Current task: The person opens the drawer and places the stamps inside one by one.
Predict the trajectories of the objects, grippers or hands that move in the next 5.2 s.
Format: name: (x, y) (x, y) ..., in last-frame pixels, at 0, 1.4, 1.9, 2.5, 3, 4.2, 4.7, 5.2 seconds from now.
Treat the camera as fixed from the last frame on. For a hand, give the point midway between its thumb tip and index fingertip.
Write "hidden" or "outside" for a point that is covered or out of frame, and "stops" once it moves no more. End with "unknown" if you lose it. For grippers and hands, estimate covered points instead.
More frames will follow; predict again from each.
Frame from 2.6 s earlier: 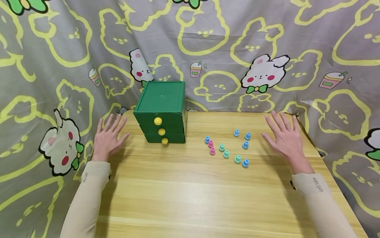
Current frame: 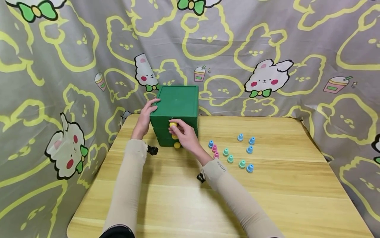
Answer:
green drawer with yellow knob: (174, 122) (174, 122) (173, 123) (173, 124) (173, 125) (173, 129) (172, 130) (172, 132)
right hand: (169, 124) (170, 125) (169, 127) (169, 130) (168, 132) (167, 139) (167, 143) (167, 148)

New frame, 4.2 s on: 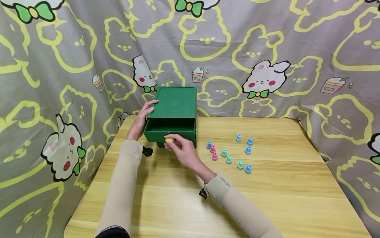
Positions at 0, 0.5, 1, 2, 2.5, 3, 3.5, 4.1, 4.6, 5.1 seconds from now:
green drawer with yellow knob: (171, 130) (171, 131) (170, 133) (170, 137) stops
right hand: (165, 140) (165, 144) (165, 149) (164, 155) (164, 160) (163, 162) (165, 161) (187, 148) (229, 131) (241, 144)

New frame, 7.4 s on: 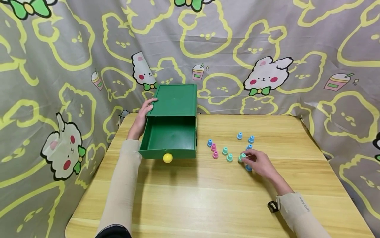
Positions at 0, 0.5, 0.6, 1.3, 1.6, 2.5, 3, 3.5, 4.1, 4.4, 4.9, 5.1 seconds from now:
mint green stamp: (242, 158) (242, 152) (242, 151) (234, 144) (227, 141) (204, 127) (190, 122) (179, 121) (168, 122) (164, 123) (160, 124) (159, 125)
right hand: (243, 158) (244, 152) (244, 150) (234, 143) (227, 139) (204, 126) (190, 121) (178, 120) (165, 122) (162, 122) (157, 124) (156, 125)

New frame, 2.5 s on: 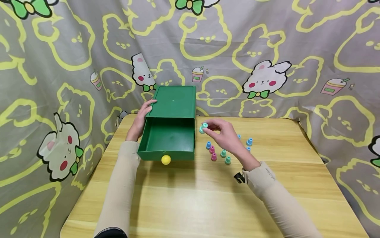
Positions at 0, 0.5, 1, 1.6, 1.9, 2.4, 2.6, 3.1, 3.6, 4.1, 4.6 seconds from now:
mint green stamp: (203, 128) (190, 123) (179, 122) (167, 124) (164, 124) (159, 126) (158, 126) (158, 129) (160, 132) stops
right hand: (203, 128) (189, 123) (178, 122) (165, 123) (161, 123) (156, 125) (155, 126) (155, 128) (157, 130) stops

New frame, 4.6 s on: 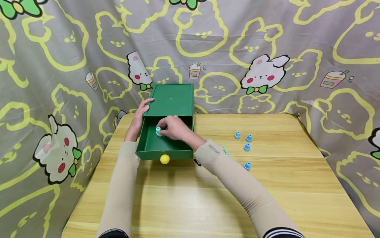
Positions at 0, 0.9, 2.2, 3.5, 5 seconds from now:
right hand: (156, 131) (156, 129) (208, 126) (230, 155) (229, 153)

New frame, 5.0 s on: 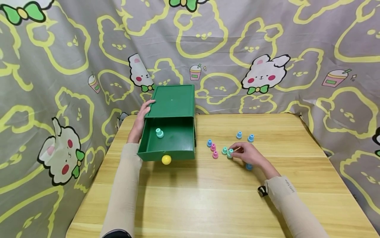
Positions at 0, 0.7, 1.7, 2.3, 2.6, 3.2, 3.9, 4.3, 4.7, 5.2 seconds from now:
mint green stamp: (230, 153) (231, 146) (225, 137) (216, 132) (209, 129) (198, 122) (181, 123) (174, 123) (169, 125) (169, 127)
right hand: (231, 154) (231, 146) (225, 136) (216, 131) (209, 128) (197, 121) (180, 121) (173, 121) (168, 124) (167, 126)

